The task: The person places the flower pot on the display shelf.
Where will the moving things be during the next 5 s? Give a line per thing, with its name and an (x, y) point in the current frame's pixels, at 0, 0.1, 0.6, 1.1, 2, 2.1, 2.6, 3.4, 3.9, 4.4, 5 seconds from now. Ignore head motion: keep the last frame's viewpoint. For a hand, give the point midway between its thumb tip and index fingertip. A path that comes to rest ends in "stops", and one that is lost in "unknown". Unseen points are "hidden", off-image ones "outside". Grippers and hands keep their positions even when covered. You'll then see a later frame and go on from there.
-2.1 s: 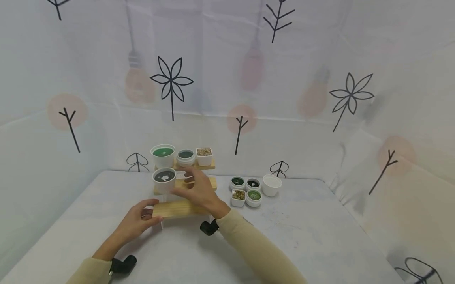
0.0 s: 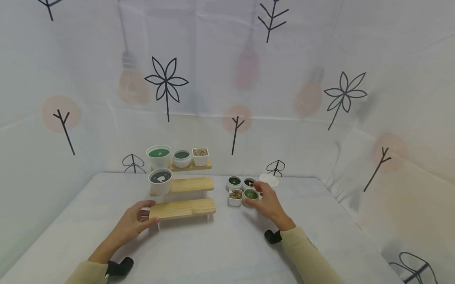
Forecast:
small round white pot with light green filling: (251, 196) (251, 196) (251, 196) (251, 196) (252, 196) (252, 196) (249, 191) (220, 188) (198, 180) (188, 177) (183, 180)
right hand: (256, 192) (256, 192) (257, 194) (257, 195) (257, 196) (257, 195) (255, 191) (225, 188) (202, 181) (192, 179) (187, 180)

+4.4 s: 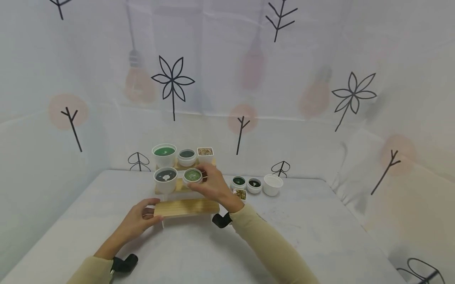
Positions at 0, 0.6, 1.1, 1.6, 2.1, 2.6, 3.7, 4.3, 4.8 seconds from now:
right hand: (197, 178) (192, 179) (194, 178) (221, 176) (243, 179) (248, 187) (247, 195) stops

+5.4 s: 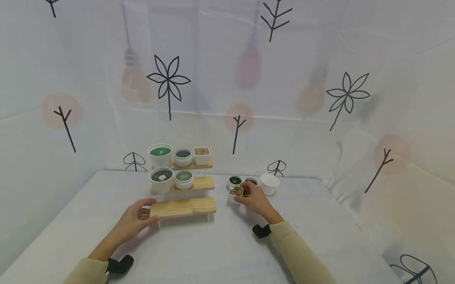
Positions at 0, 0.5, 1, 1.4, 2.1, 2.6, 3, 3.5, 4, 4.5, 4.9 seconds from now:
square white pot with pebbles: (236, 192) (230, 186) (217, 178) (207, 176) (203, 176) stops
right hand: (243, 194) (237, 185) (224, 177) (214, 175) (210, 175) (209, 175) (218, 176) (235, 183) (254, 182) (271, 176) (276, 176)

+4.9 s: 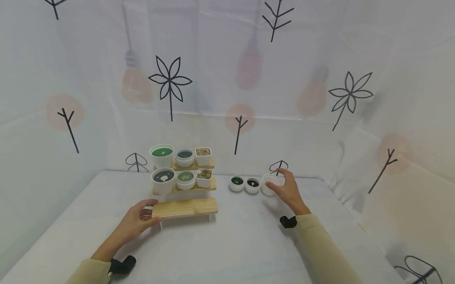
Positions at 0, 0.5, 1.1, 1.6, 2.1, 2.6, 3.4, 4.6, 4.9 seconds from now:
large empty round white pot: (270, 184) (270, 184) (270, 183) (271, 184) (271, 184) (268, 181) (238, 187) (184, 202) (180, 202)
right hand: (278, 176) (281, 177) (278, 178) (279, 182) (280, 181) (275, 180) (243, 188) (188, 203) (184, 202)

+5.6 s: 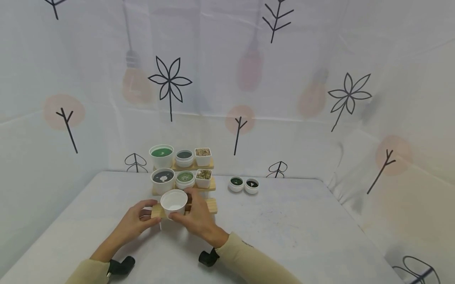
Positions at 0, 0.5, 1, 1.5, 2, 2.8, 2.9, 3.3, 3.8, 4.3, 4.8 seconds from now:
right hand: (181, 204) (185, 203) (217, 196) (243, 187) (255, 182) (257, 180) (258, 181) (258, 182) (258, 183) (260, 182) (252, 185)

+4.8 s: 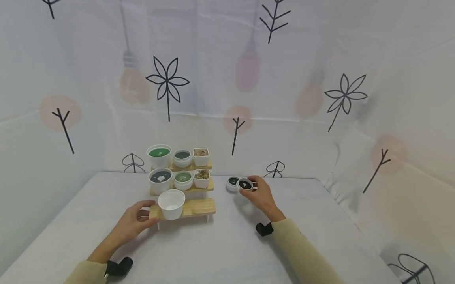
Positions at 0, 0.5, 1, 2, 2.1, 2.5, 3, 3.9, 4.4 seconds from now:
small round white pot with dark filling and white mark: (245, 186) (232, 192) (216, 198) (197, 203) (196, 203) stops
right hand: (250, 185) (237, 192) (221, 198) (201, 203) (200, 202) (198, 202) (199, 202) (223, 183) (236, 181)

